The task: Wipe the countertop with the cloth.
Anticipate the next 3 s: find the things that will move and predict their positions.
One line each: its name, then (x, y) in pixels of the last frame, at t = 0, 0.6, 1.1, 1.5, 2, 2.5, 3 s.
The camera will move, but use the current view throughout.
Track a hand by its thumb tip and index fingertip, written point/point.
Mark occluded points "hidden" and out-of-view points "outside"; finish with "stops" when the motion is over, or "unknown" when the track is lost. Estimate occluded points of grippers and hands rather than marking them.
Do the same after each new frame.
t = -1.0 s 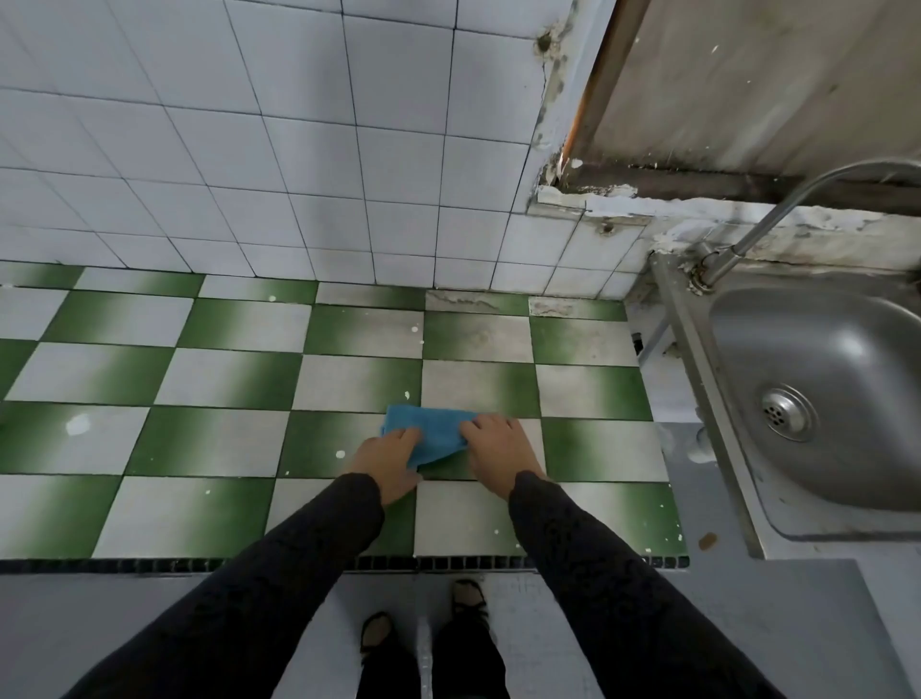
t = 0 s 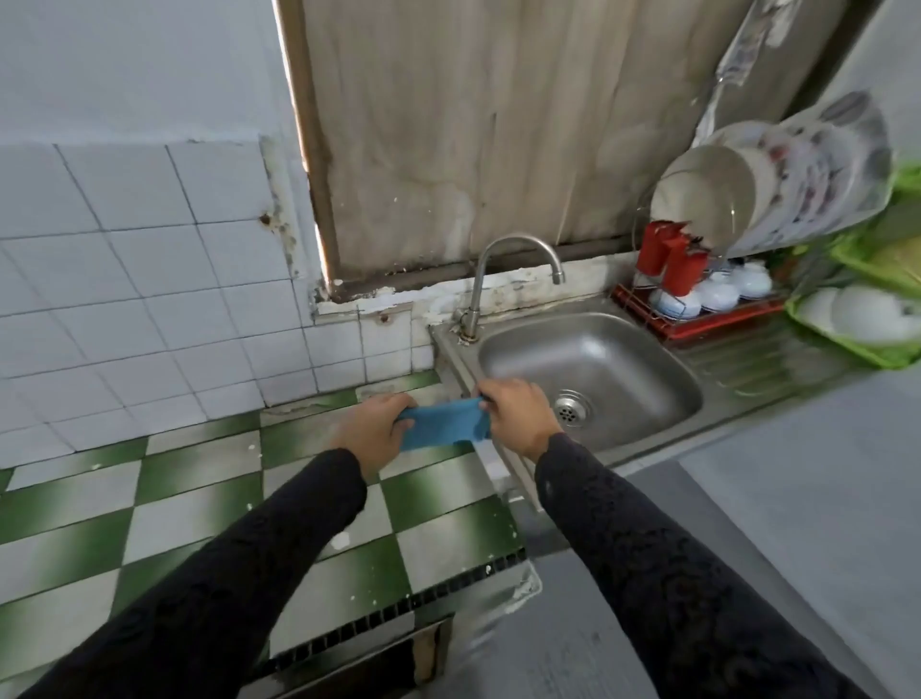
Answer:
blue folded cloth: (445, 424) (690, 398) (740, 345) (731, 328) (737, 324) (753, 370) (757, 370)
left hand: (405, 417)/(412, 411) (659, 380)/(661, 383) (711, 333)/(713, 337) (709, 319)/(710, 320) (719, 318)/(716, 316) (755, 393)/(741, 386) (778, 381)/(727, 364)
right hand: (488, 403)/(480, 401) (737, 378)/(726, 379) (777, 334)/(769, 333) (760, 313)/(752, 312) (757, 305)/(750, 307) (791, 379)/(779, 382) (786, 371)/(739, 360)

